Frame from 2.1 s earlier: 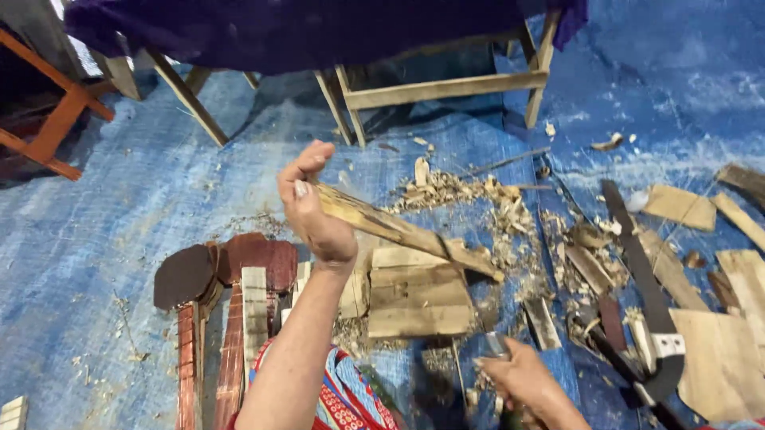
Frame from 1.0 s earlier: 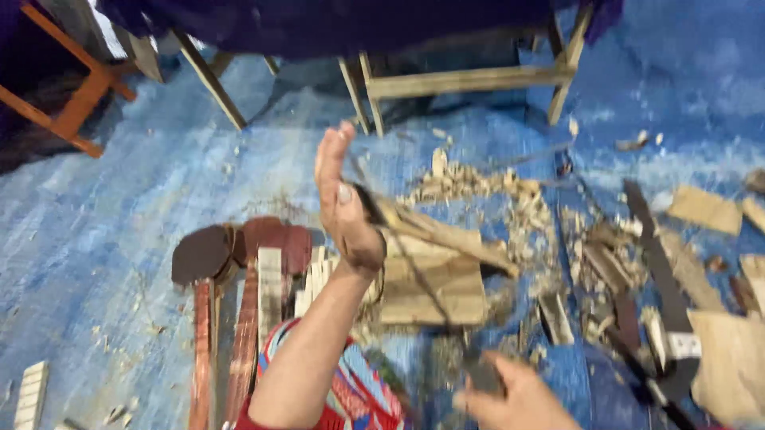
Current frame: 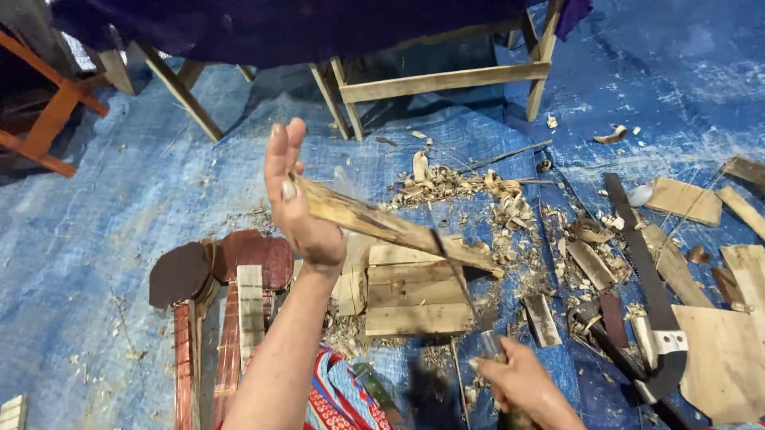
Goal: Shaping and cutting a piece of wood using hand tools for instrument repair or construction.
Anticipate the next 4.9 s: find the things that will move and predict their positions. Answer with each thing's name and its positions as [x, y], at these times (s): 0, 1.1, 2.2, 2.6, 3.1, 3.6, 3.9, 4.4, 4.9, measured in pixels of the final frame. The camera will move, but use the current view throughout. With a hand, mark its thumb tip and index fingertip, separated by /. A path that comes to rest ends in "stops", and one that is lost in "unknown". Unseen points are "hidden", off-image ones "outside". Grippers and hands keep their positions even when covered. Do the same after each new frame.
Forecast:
long tapered wooden plank: [392, 228] [380, 228] [383, 226] [384, 226] [391, 229] [381, 228] [387, 222] [389, 211] [409, 204]
hooked machete with wooden handle: [477, 318] [455, 326] [458, 324] [457, 327] [432, 324] [434, 319] [448, 325] [446, 328] [507, 318]
left hand: [302, 180]/[279, 129] [278, 185]/[262, 137] [278, 177]/[280, 135] [281, 177]/[285, 138] [297, 180]/[285, 137] [284, 180]/[260, 135] [295, 172]/[281, 125] [288, 166]/[269, 119] [404, 165]/[395, 149]
right hand: [473, 364]/[478, 360] [453, 375]/[466, 372] [454, 382]/[468, 383] [451, 382]/[464, 379] [430, 383]/[443, 377] [435, 379]/[444, 372] [448, 382]/[455, 372] [450, 387]/[461, 383] [499, 347]/[508, 349]

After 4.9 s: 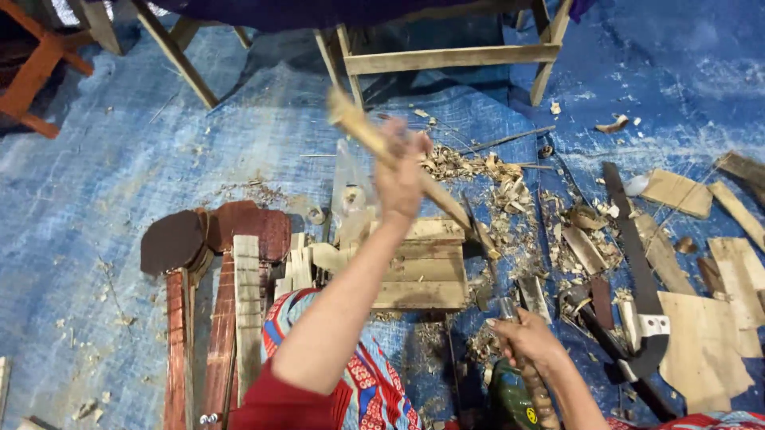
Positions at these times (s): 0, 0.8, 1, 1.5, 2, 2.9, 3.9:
long tapered wooden plank: [418, 177] [278, 165] [244, 186] [221, 188] [223, 199] [221, 212] [216, 207]
hooked machete with wooden handle: [501, 299] [463, 300] [444, 305] [401, 326] [390, 317] [403, 304] [431, 294]
left hand: [417, 137]/[408, 120] [278, 134]/[295, 135] [226, 145]/[239, 158] [177, 157]/[215, 175] [163, 171]/[187, 175] [164, 186]/[191, 195] [174, 183]/[199, 188]
right hand: [492, 326]/[500, 328] [457, 340]/[466, 336] [439, 340]/[449, 338] [405, 375]/[411, 361] [390, 371]/[405, 363] [404, 354]/[413, 349] [426, 333]/[436, 329]

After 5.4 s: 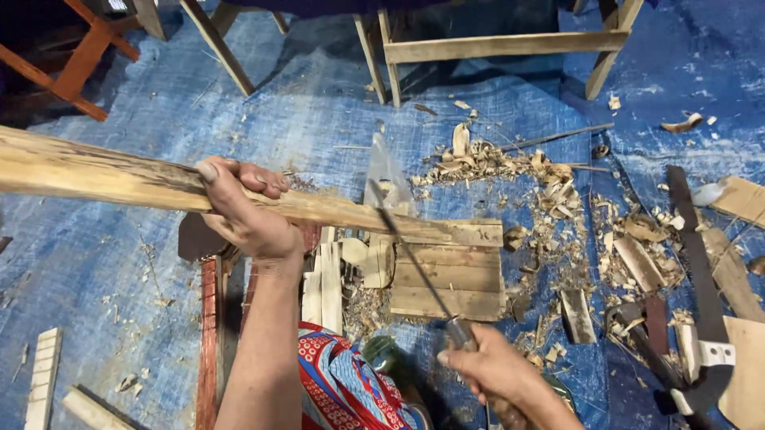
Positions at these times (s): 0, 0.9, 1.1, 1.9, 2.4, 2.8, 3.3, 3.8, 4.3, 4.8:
long tapered wooden plank: [251, 197] [234, 200] [222, 198] [242, 200] [258, 193] [257, 188] [250, 185] [294, 163] [298, 155] [278, 166]
hooked machete with wooden handle: [446, 311] [468, 303] [479, 300] [454, 319] [461, 319] [472, 312] [478, 314] [478, 316] [493, 309] [490, 316]
left hand: [202, 168]/[243, 180] [176, 197]/[223, 173] [149, 223]/[214, 172] [245, 189]/[255, 173] [248, 184]/[256, 172] [256, 173]/[260, 171] [249, 171]/[255, 167] [328, 160]/[319, 157] [330, 141]/[317, 143] [308, 147]/[303, 152]
right hand: [442, 357]/[449, 355] [462, 338]/[479, 339] [474, 334]/[486, 334] [449, 373]/[459, 371] [451, 365]/[464, 362] [462, 354]/[467, 348] [472, 353]/[481, 353] [473, 387]/[480, 384] [482, 358]/[492, 357] [478, 356]/[488, 356]

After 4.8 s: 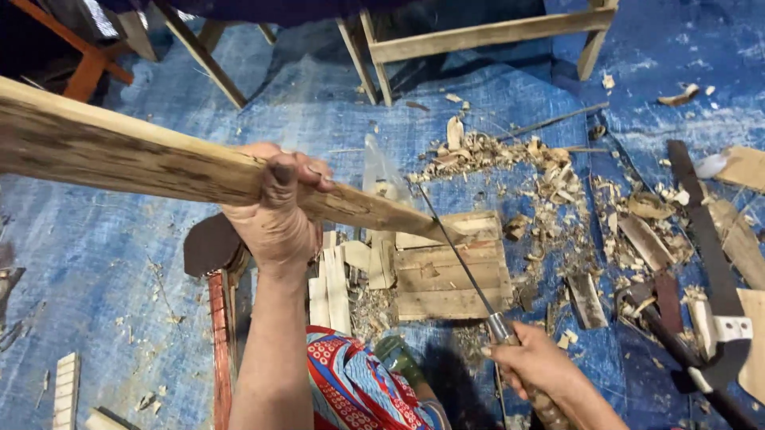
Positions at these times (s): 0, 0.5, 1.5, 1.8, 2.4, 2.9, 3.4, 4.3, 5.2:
long tapered wooden plank: [257, 182] [260, 171] [308, 217] [298, 241] [360, 186] [466, 189] [451, 189] [443, 192] [352, 170]
hooked machete with wooden handle: [490, 311] [510, 301] [526, 309] [526, 309] [596, 317] [552, 327] [542, 328] [540, 317] [649, 304]
left hand: [283, 160]/[282, 165] [299, 159]/[293, 159] [174, 202]/[240, 155] [196, 194]/[240, 184] [337, 176]/[335, 159] [460, 154]/[456, 149] [440, 165]/[420, 143] [430, 163]/[423, 149] [312, 150]/[314, 141]
right hand: [485, 351]/[495, 350] [508, 338]/[531, 316] [509, 332]/[507, 290] [533, 366]/[509, 319] [601, 350]/[600, 335] [535, 383]/[538, 374] [533, 389]/[534, 386] [531, 379]/[543, 382] [640, 350]/[673, 346]

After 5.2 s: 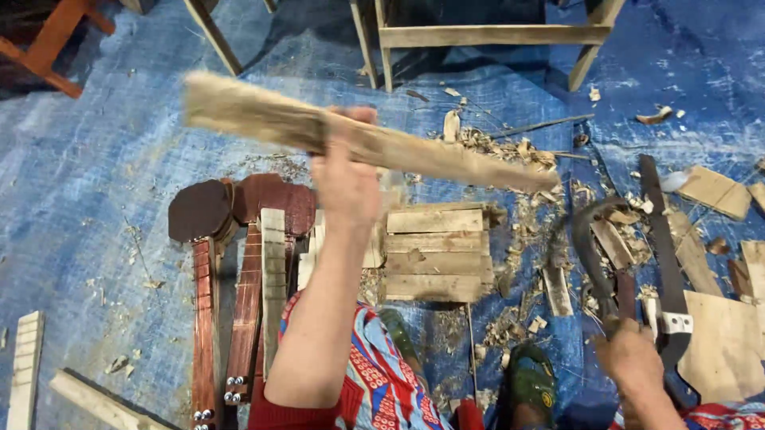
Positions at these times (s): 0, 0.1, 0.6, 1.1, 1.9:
long tapered wooden plank: [371, 143] [357, 127] [307, 146] [310, 139] [340, 151]
small slatted wooden stool: [438, 252] [438, 252] [433, 247] [430, 234] [423, 171]
left hand: [336, 119]/[336, 112] [281, 116]/[284, 106] [241, 139]/[252, 134] [226, 139]/[244, 136] [248, 120]/[274, 111]
right hand: [595, 334]/[622, 333] [556, 318]/[582, 301] [465, 288]/[485, 282] [471, 272]/[485, 278] [579, 140]/[535, 165]

